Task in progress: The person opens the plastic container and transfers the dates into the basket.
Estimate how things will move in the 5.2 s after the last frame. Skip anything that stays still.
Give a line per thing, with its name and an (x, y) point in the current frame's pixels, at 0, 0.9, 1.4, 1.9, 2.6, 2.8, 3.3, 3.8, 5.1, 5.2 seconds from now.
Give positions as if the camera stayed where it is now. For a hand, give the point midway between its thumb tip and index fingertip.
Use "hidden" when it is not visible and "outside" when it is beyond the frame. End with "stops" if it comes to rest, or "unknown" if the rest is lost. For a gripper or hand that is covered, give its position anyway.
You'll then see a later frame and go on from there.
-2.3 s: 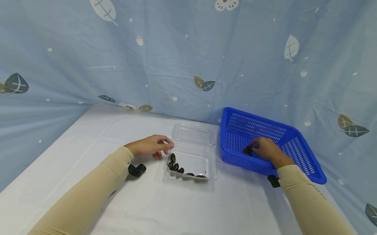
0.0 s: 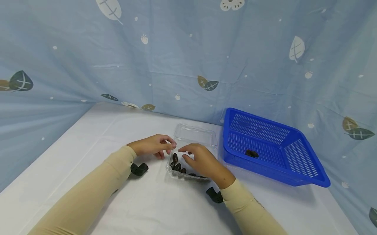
dark brown date: (175, 157) (175, 157) (175, 157) (176, 159) (178, 161) (179, 161) (180, 161) (190, 148) (255, 142) (257, 143)
right hand: (178, 155) (175, 160) (176, 161) (175, 162) (175, 162) (176, 163) (178, 163) (188, 149) (256, 143) (257, 145)

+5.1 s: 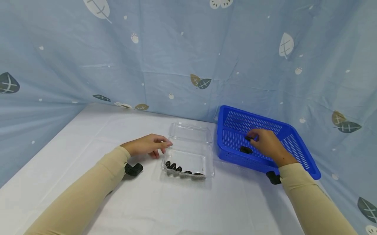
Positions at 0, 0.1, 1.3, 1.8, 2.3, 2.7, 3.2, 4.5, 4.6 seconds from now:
dark brown date: (249, 138) (250, 139) (253, 152) stops
right hand: (249, 139) (251, 141) (249, 137) (217, 136) (187, 154) (175, 159) (170, 166) stops

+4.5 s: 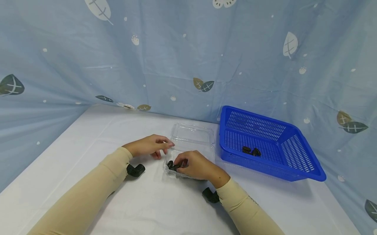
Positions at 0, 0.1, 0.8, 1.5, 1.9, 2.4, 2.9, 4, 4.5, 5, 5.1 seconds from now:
dark brown date: (176, 167) (176, 166) (194, 142) (250, 130) (250, 148) (251, 151) stops
right hand: (174, 170) (175, 169) (196, 145) (253, 132) (254, 148) (254, 144) (224, 131) (169, 165) (169, 167) stops

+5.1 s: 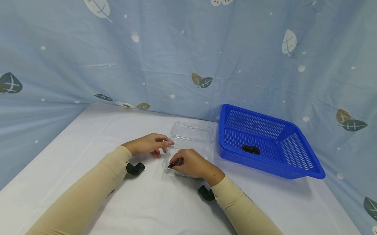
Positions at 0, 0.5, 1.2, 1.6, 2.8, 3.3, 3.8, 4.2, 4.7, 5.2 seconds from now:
dark brown date: (172, 165) (179, 153) (239, 130) (254, 138) hidden (259, 152) stops
dark brown date: (181, 169) (181, 169) (181, 169) (181, 169) (181, 169) (181, 169) (181, 169) (180, 168) (179, 168) (199, 146)
right hand: (169, 168) (180, 157) (239, 134) (255, 141) (242, 134) (197, 153) (179, 168) (178, 171) (179, 171) (201, 147)

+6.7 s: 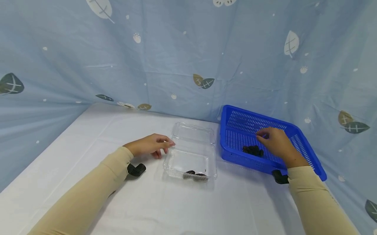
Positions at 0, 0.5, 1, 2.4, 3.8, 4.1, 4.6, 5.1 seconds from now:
dark brown date: (190, 172) (190, 172) (190, 172) (190, 167) (248, 146) (247, 147) (248, 142) (249, 135)
right hand: (255, 138) (214, 148) (191, 168) (192, 169) (250, 148) (249, 150) (245, 140) (215, 153)

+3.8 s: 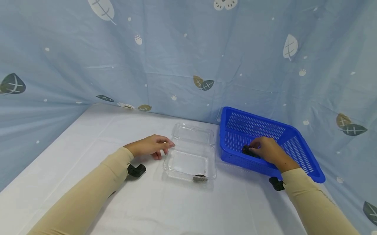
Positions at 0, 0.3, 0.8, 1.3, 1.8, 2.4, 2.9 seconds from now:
dark brown date: (247, 148) (246, 149) (247, 143) (248, 136) stops
right hand: (249, 149) (248, 151) (245, 142) (215, 153) (198, 175) (195, 182) unknown

